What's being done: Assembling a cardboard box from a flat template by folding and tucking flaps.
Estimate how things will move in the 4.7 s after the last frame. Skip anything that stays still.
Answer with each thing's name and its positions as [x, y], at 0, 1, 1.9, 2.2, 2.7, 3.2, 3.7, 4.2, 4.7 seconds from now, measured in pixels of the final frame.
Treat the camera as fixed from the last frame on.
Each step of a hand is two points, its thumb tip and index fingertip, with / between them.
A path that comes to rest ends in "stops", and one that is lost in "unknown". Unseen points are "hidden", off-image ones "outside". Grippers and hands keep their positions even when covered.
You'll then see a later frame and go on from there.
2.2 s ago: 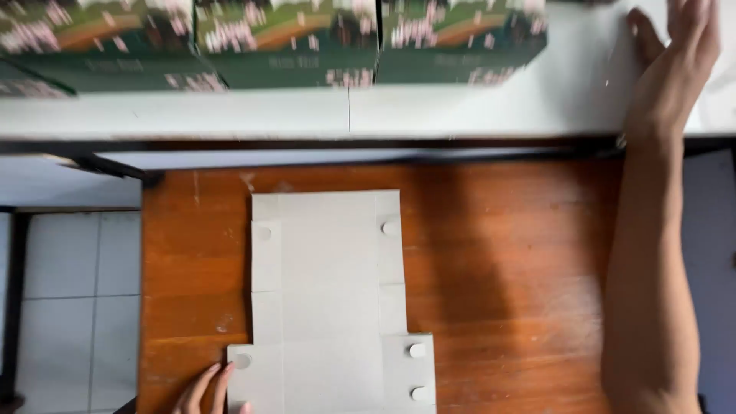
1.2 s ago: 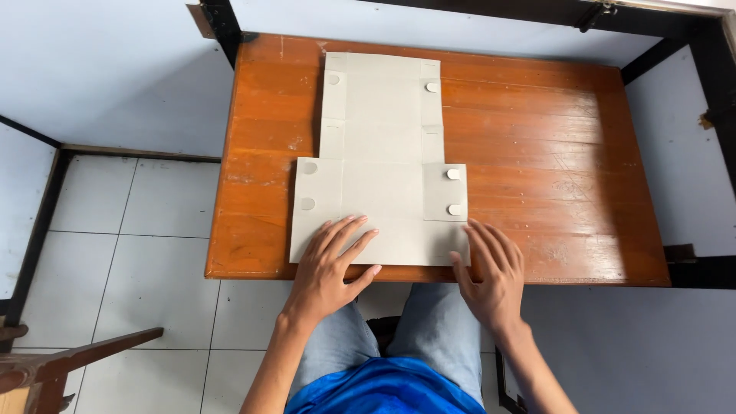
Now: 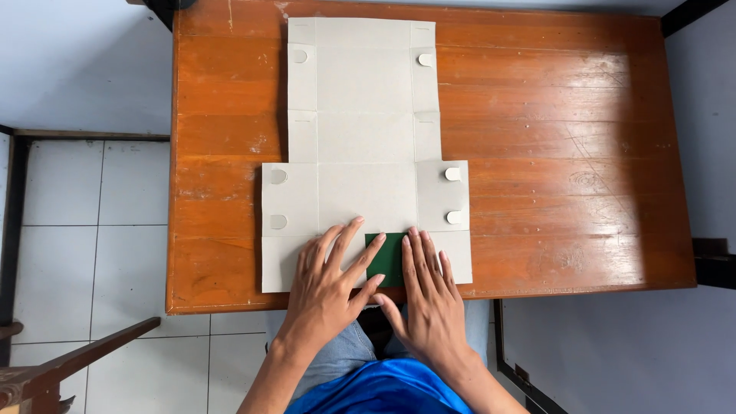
cardboard box template, grey inside with green floral outside: [365, 161] [361, 164] [352, 165] [358, 158] [357, 159] [358, 160] [357, 161] [361, 152] [353, 144]
left hand: [381, 275]/[383, 233] [353, 268]/[357, 236] [333, 316]/[316, 266] [362, 310]/[340, 259] [366, 291]/[333, 237] [363, 323]/[330, 268] [298, 218]/[313, 214] [369, 199]/[371, 178] [372, 176]/[373, 145]
right hand: [376, 295]/[404, 239] [378, 354]/[400, 301] [339, 318]/[337, 269] [356, 332]/[370, 279] [356, 334]/[370, 281] [358, 334]/[369, 281] [464, 293]/[455, 282] [451, 231]/[468, 193] [434, 208]/[397, 183]

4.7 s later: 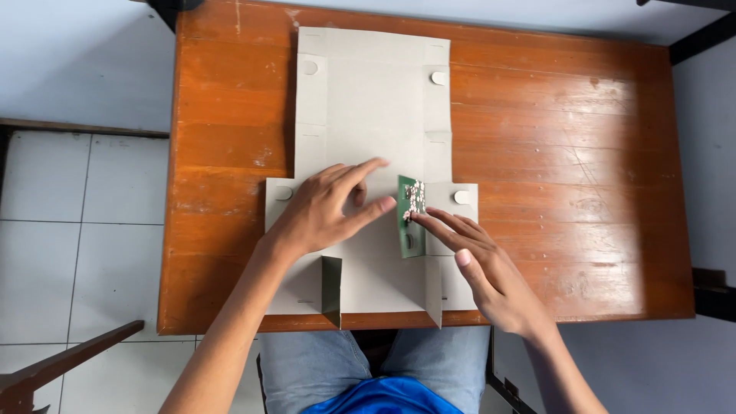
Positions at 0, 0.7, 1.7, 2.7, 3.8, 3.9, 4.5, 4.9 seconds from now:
cardboard box template, grey inside with green floral outside: [374, 175] [372, 172] [374, 175] [360, 192] [365, 183] [365, 180] [369, 180] [373, 180]
left hand: [389, 205]/[389, 170] [388, 227]/[394, 192] [362, 220]/[374, 182] [257, 254]/[266, 226] [336, 244]/[341, 204] [335, 244]/[342, 205] [328, 225]/[341, 213] [332, 217]/[337, 148]
right hand: [459, 251]/[415, 215] [448, 242]/[413, 208] [475, 281]/[444, 246] [343, 314]/[312, 268] [341, 326]/[313, 295] [341, 319]/[314, 285] [332, 297]/[310, 257] [338, 297]/[311, 258]

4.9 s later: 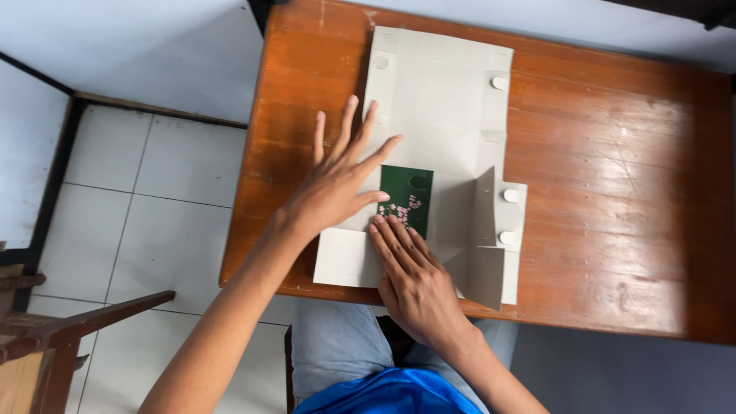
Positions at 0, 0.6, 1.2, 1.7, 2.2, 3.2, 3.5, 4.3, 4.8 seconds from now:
cardboard box template, grey inside with green floral outside: [431, 164] [439, 163] [434, 167] [436, 169] [439, 165] [436, 158] [440, 157] [451, 154] [450, 145]
left hand: [384, 198]/[402, 132] [391, 230]/[402, 185] [435, 293]/[446, 255] [488, 306]/[476, 261] [500, 267]/[478, 250] [335, 193]/[350, 201] [354, 223]/[357, 191] [436, 210]/[476, 193] [477, 240]/[514, 224]
right hand: [389, 268]/[370, 228] [494, 284]/[474, 248] [540, 259]/[522, 235] [522, 268]/[525, 230] [521, 256]/[525, 228] [461, 259]/[467, 256] [467, 254]/[469, 246] [557, 242]/[556, 230] [518, 233]/[503, 245]

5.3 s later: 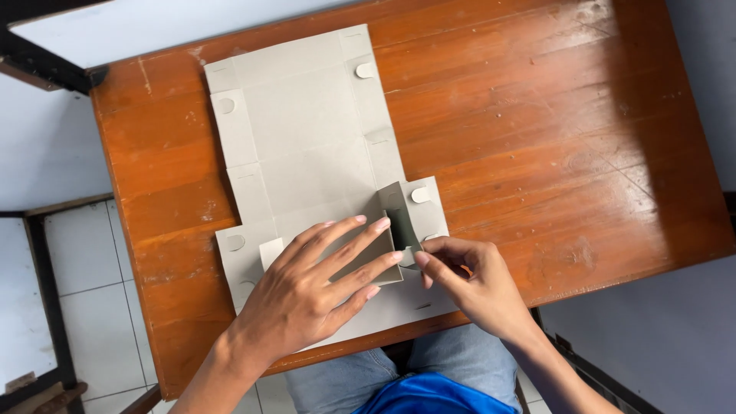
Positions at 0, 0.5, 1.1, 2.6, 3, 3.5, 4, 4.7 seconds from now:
cardboard box template, grey inside with green floral outside: [321, 184] [330, 183] [330, 180] [328, 176] [322, 179] [306, 189] [297, 210] [277, 230]
left hand: [376, 283]/[399, 251] [382, 279]/[392, 254] [386, 286]/[403, 271] [379, 281]/[397, 267] [381, 285]/[378, 278] [337, 314]/[351, 294] [227, 345]/[208, 318] [260, 335]/[232, 296]
right hand: [418, 253]/[417, 276] [410, 253]/[422, 276] [407, 250]/[419, 276] [395, 300]/[401, 259] [387, 276]/[412, 271] [398, 262]/[423, 277] [406, 259]/[435, 283] [264, 343]/[236, 308]

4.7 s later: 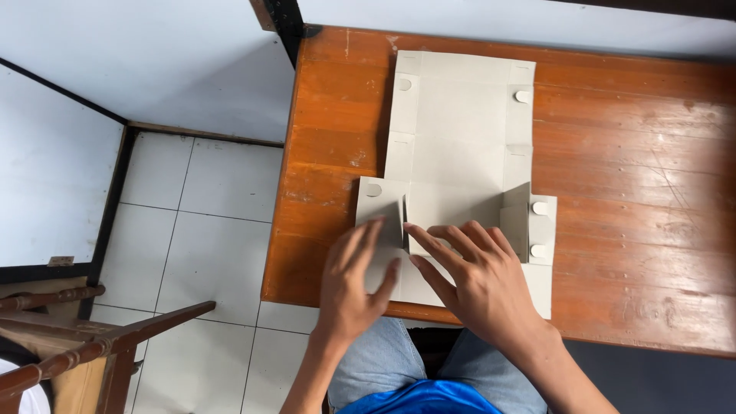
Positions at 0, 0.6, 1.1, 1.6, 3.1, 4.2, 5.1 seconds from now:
cardboard box template, grey inside with green floral outside: [458, 175] [444, 167] [432, 166] [414, 163] [414, 163] [416, 161] [426, 159]
left hand: [394, 258]/[384, 218] [369, 247]/[362, 223] [381, 230]/[388, 241] [383, 225]/[383, 243] [385, 227]/[378, 244] [386, 224]/[379, 243] [403, 236]/[392, 239]
right hand: [413, 258]/[407, 221] [417, 263]/[416, 225] [415, 254]/[413, 222] [414, 252]/[409, 224] [417, 255]/[411, 219] [417, 246]/[418, 240] [426, 238]/[431, 244]

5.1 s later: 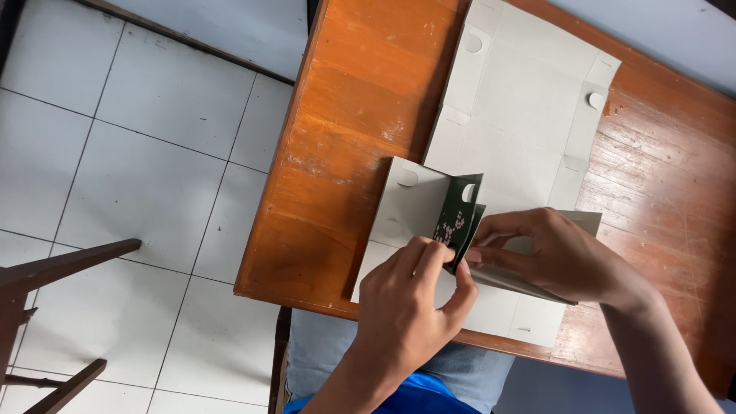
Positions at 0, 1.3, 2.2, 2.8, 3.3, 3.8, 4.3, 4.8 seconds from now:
cardboard box template, grey inside with green floral outside: [504, 164] [552, 191] [568, 192] [526, 169] [537, 163] [509, 164] [508, 165] [499, 164]
left hand: [461, 262]/[448, 266] [465, 241]/[450, 276] [498, 252]/[446, 284] [529, 181]/[525, 163] [594, 178]/[534, 162] [534, 183]/[509, 146] [523, 176]/[504, 148] [526, 178]/[506, 148]
right hand: [470, 257]/[469, 263] [573, 276]/[603, 313] [597, 256]/[595, 308] [590, 215]/[606, 186] [605, 213]/[582, 167] [586, 212]/[563, 173] [591, 221]/[563, 183] [598, 224]/[572, 207]

